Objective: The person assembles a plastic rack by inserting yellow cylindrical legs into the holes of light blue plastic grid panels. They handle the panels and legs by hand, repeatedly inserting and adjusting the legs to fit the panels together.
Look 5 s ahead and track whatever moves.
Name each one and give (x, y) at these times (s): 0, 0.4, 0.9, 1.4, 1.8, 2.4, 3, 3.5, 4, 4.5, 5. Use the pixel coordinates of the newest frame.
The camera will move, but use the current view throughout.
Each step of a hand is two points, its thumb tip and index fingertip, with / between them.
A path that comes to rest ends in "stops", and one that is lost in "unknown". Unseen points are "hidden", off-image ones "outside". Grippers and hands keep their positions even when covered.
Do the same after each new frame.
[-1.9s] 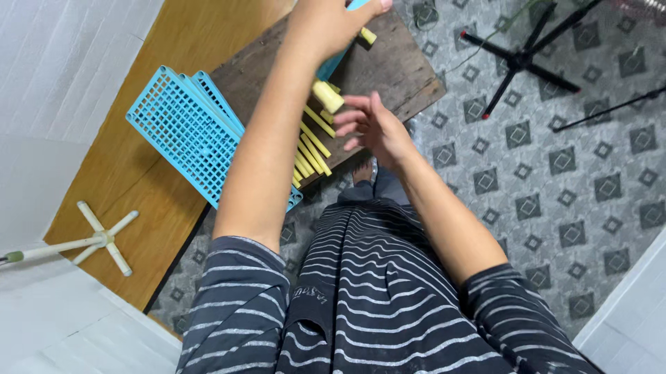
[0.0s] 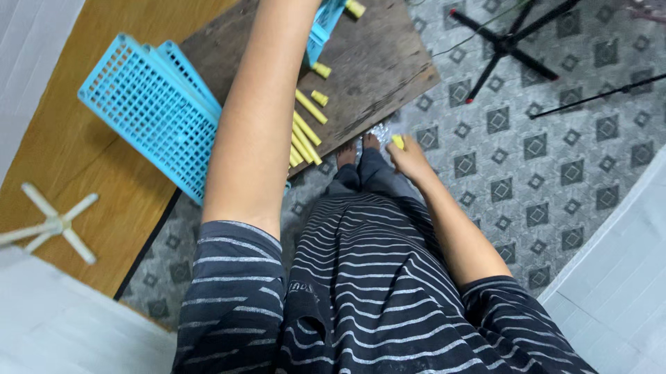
light blue plastic grid panel: hidden hidden hidden hidden (322, 62) (376, 77) (479, 16) (411, 46) (455, 67) (440, 59) (443, 64)
short yellow plastic foot: (398, 141) (393, 158) (337, 130) (343, 136) (343, 136) (343, 136) (343, 136) (343, 136) hidden hidden hidden
short yellow plastic foot: hidden hidden hidden hidden (391, 28) outside (535, 88) (415, 125) (431, 164) (437, 130) (449, 139)
short yellow plastic foot: hidden hidden hidden hidden (353, 91) hidden hidden outside (540, 16) hidden hidden
right hand: (388, 144)/(394, 148) (383, 164)/(395, 156) (338, 139)/(339, 128) (366, 158)/(374, 146) (415, 165)/(410, 172) (438, 46)/(427, 24) (417, 91)/(445, 70) (386, 142)/(393, 101) (424, 169)/(420, 181) (452, 128)/(461, 136) (442, 148)/(441, 129)

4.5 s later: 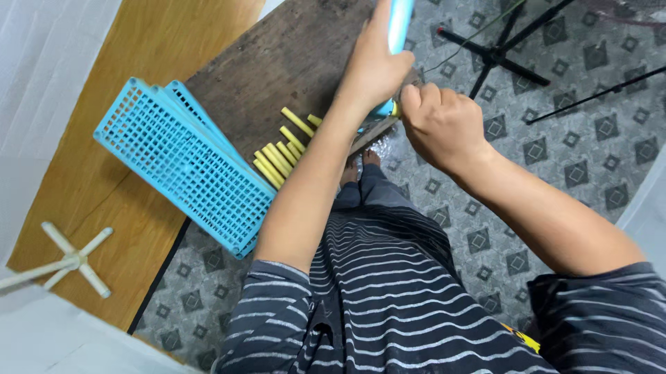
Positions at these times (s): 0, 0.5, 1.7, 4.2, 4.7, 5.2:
light blue plastic grid panel: (395, 47) (398, 51) (365, 80) hidden (354, 106) (391, 158)
short yellow plastic foot: hidden hidden hidden hidden (400, 62) (439, 149)
left hand: (405, 54)/outside (406, 57)/outside (375, 45)/(374, 50) unknown
right hand: (412, 105)/(420, 110) (402, 121)/(398, 103) (332, 176)/(337, 167) (312, 172)/(317, 171) (419, 165)/(408, 166) (443, 129)/(429, 158)

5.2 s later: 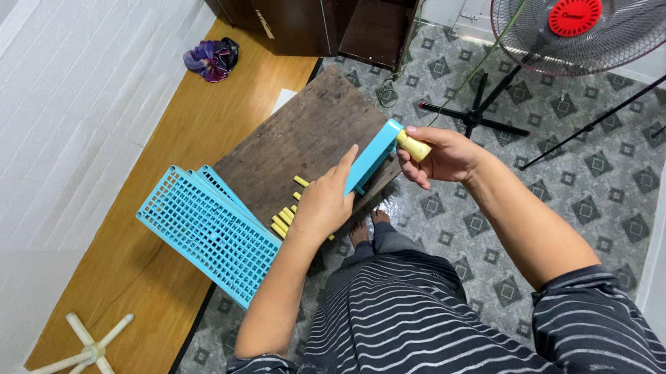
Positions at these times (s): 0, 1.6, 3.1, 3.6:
light blue plastic grid panel: (373, 161) (260, 123) (291, 158) (349, 185)
short yellow plastic foot: (413, 146) (402, 215) hidden hidden
left hand: (349, 191)/(353, 142) (186, 106)/(171, 101) (214, 199)/(208, 198) (324, 262)/(339, 243)
right hand: (412, 128)/(407, 156) (398, 216)/(404, 211) (374, 167)/(368, 172) (383, 183)/(373, 174)

